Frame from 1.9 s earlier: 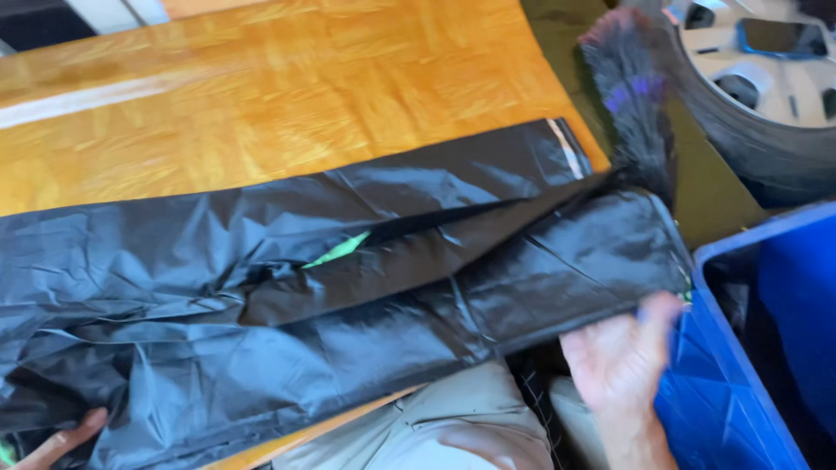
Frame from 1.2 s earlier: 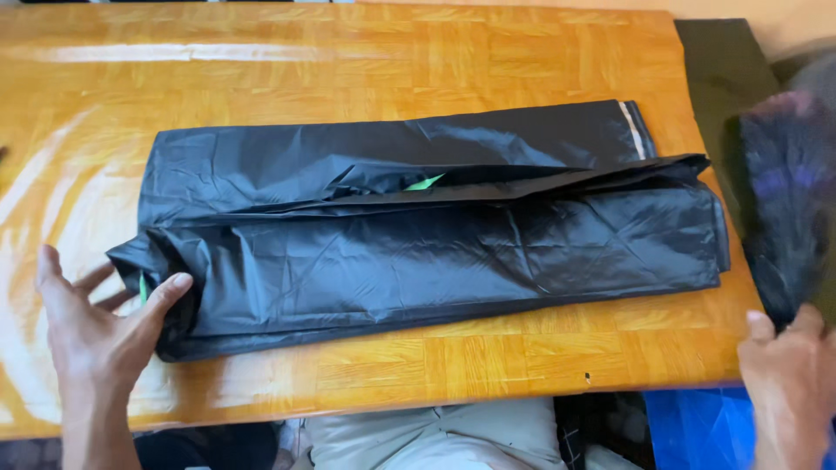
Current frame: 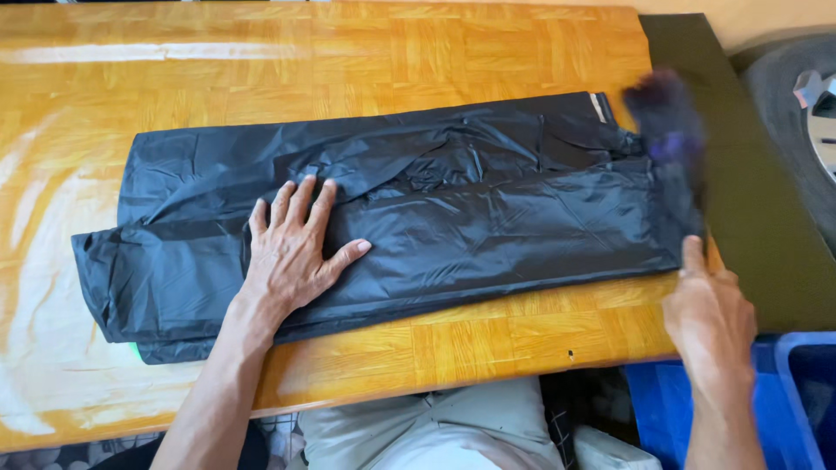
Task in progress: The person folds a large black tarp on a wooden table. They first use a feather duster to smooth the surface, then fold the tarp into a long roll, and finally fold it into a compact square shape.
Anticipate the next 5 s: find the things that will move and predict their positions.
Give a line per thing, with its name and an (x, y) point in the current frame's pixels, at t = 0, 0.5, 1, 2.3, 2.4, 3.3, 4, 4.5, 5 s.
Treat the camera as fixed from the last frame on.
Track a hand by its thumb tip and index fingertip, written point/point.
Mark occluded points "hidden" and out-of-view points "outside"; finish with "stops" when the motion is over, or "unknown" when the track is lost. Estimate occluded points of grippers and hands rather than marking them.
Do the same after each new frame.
black tarp with green trim: (385, 225) (380, 226) (377, 220) (401, 217) (410, 207) (425, 214) (413, 224) (414, 215) (403, 215)
black and purple feather duster: (673, 159) (736, 174) (742, 133) (416, 186) (296, 224) (601, 153) (642, 197) (733, 171) (729, 169)
left hand: (366, 246)/(332, 184) (356, 294)/(383, 271) (337, 116)/(351, 58) (171, 185)/(129, 161) (165, 195)/(151, 182) (198, 177)/(181, 162) (191, 175)/(187, 165) (207, 164)/(180, 148) (378, 131)/(364, 121)
right hand: (689, 288)/(695, 239) (718, 298)/(746, 269) (692, 292)/(729, 256) (490, 321)/(463, 261) (405, 332)/(367, 281) (621, 314)/(622, 240) (663, 337)/(661, 279) (743, 278)/(760, 267) (734, 281)/(752, 268)

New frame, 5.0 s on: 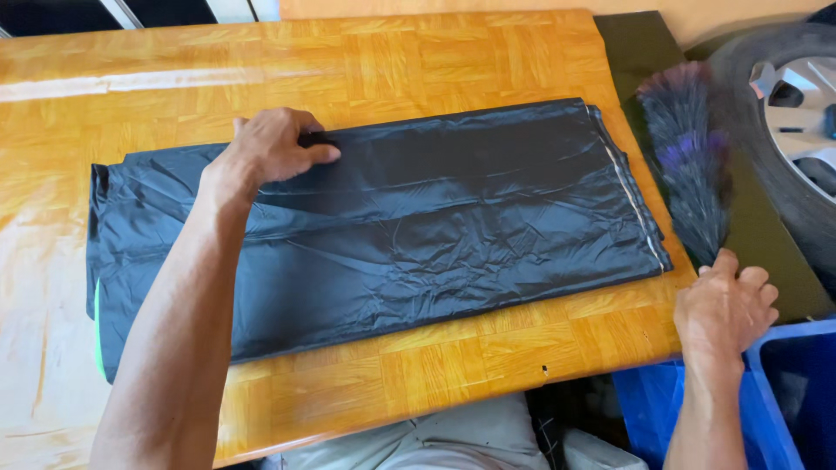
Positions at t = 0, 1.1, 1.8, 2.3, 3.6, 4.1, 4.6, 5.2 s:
black tarp with green trim: (372, 232) (378, 246) (375, 236) (351, 235) (361, 230) (367, 226) (352, 240) (365, 235)
black and purple feather duster: (692, 167) (697, 190) (368, 221) (624, 216) (643, 206) (393, 118) (263, 243) (760, 233)
left hand: (336, 152)/(321, 141) (346, 294)/(355, 301) (394, 328)/(387, 285) (392, 326)/(391, 272) (346, 300)/(306, 232) (357, 329)/(335, 210) (311, 317)/(328, 237) (354, 335)/(334, 217)
right hand: (706, 277)/(723, 263) (707, 277)/(731, 254) (508, 362)/(462, 305) (671, 365)/(664, 303) (697, 337)/(713, 292) (526, 175)/(521, 166) (372, 196)/(355, 200) (803, 226)/(774, 218)

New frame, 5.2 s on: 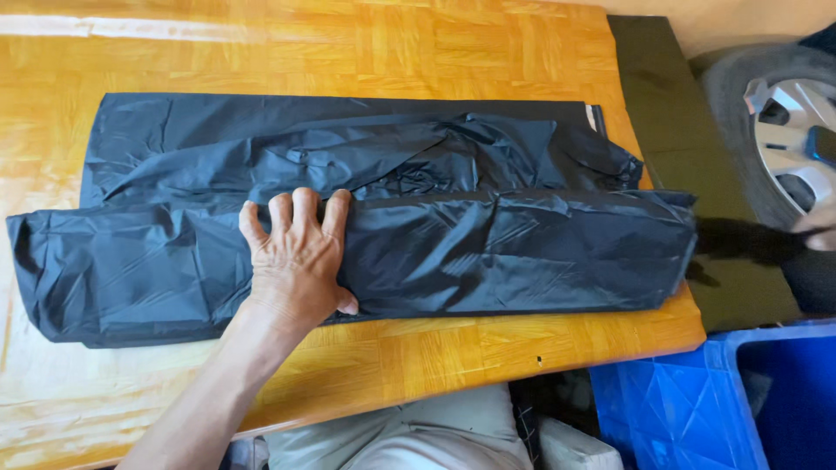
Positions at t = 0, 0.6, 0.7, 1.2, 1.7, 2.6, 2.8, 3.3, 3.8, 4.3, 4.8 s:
black tarp with green trim: (366, 215) (360, 213) (361, 214) (359, 215) (371, 214) (373, 209) (366, 212) (367, 216) (363, 217) (390, 213) (393, 213)
black and purple feather duster: (738, 242) (665, 165) (646, 144) (591, 170) (511, 163) (248, 155) (364, 167) (673, 155) (598, 218) (410, 225) (307, 251)
left hand: (347, 319)/(335, 195) (340, 142)/(319, 115) (327, 137)/(315, 130) (315, 135)/(307, 133) (347, 228)/(287, 187) (358, 261)/(264, 207) (358, 260)/(260, 204) (358, 260)/(256, 200) (356, 259)/(255, 196) (189, 263)/(116, 234) (211, 345)/(143, 279)

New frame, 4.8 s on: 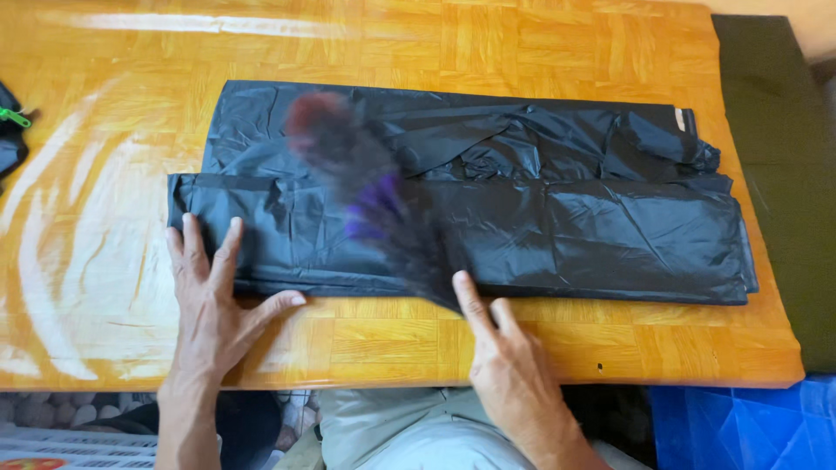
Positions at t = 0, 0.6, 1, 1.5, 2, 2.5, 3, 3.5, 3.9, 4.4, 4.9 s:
black tarp with green trim: (464, 196) (464, 195) (460, 198) (481, 195) (481, 195) (481, 195) (460, 197) (454, 200) (474, 201) (479, 202) (456, 205)
black and purple feather duster: (385, 219) (353, 210) (470, 231) (802, 207) (827, 223) (827, 223) (827, 223) (827, 223) (827, 223) (816, 212) outside
left hand: (293, 296)/(247, 231) (272, 271)/(238, 265) (334, 254)/(282, 192) (340, 250)/(285, 197) (423, 304)/(426, 228) (445, 239)/(424, 199) (464, 122)/(464, 117) (458, 110)/(441, 97) (469, 134)/(461, 135) (486, 298)/(477, 233) (458, 291)/(482, 243)
right hand: (491, 341)/(458, 275) (470, 342)/(429, 278) (565, 367)/(533, 296) (789, 336)/(811, 291) (669, 292)/(660, 247) (497, 289)/(506, 231) (495, 285)/(503, 229) (494, 285)/(503, 230) (496, 284)/(506, 228) (765, 323)/(817, 308) outside

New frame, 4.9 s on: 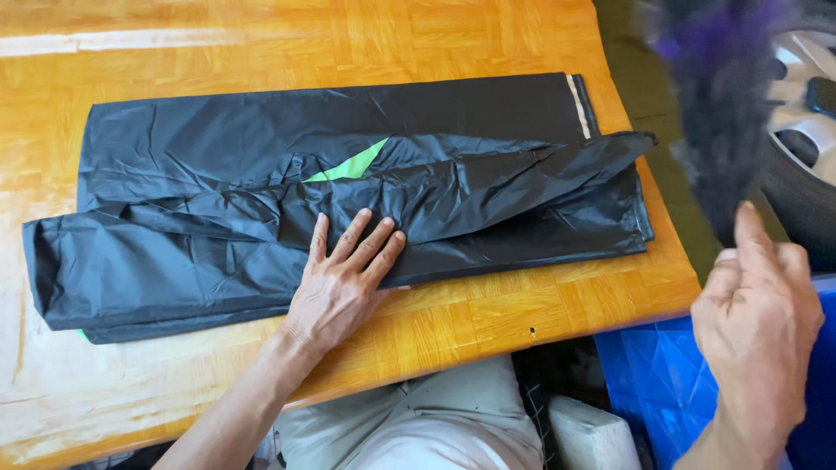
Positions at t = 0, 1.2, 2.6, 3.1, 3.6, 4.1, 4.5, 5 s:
black tarp with green trim: (353, 202) (351, 195) (353, 198) (335, 187) (326, 183) (329, 189) (341, 185) (357, 191)
black and purple feather duster: (721, 91) (489, 180) (547, 104) (359, 12) (236, 137) (477, 137) (684, 40) (637, 36)
left hand: (390, 286)/(402, 235) (392, 285)/(396, 231) (356, 155)/(362, 155) (430, 280)/(375, 183) (424, 282)/(371, 188) (427, 277)/(374, 189) (392, 206)/(374, 204) (380, 242)/(355, 164)
right hand: (735, 266)/(743, 210) (556, 308)/(549, 264) (582, 248)/(593, 211) (486, 54)/(479, 45) (359, 143)/(354, 139) (585, 151)/(575, 148) (721, 138)/(726, 125) (691, 133)/(696, 120)

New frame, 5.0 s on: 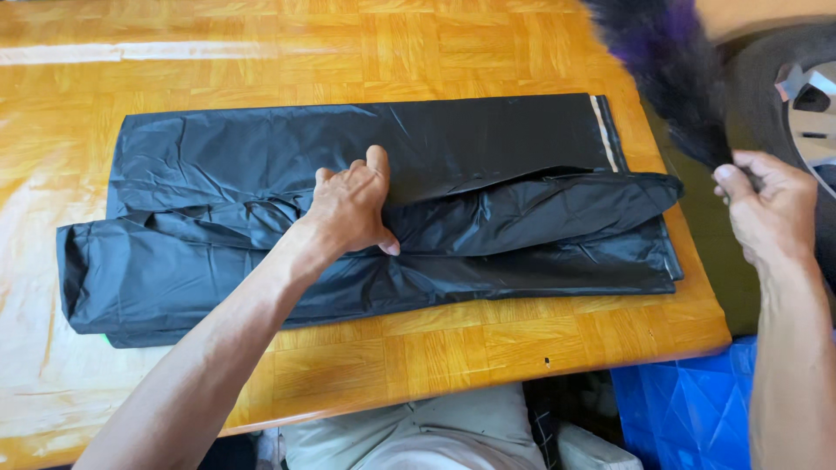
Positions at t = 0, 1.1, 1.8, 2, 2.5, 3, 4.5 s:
black tarp with green trim: (376, 215) (360, 225) (363, 222) (360, 222) (370, 217) (366, 223) (362, 203)
black and purple feather duster: (669, 65) (641, 180) (695, 138) (695, 145) stops
left hand: (395, 261)/(375, 183) (375, 246)/(380, 233) (379, 175)/(368, 156) (374, 150)/(359, 127) (351, 149)/(326, 83) (360, 170)/(351, 148) (357, 105)/(297, 73)
right hand: (722, 166)/(728, 153) (750, 193)/(729, 202) (736, 220)/(752, 199) (604, 223)/(613, 214) (425, 208)/(421, 168) (429, 168)/(452, 127) (445, 96)/(450, 102)

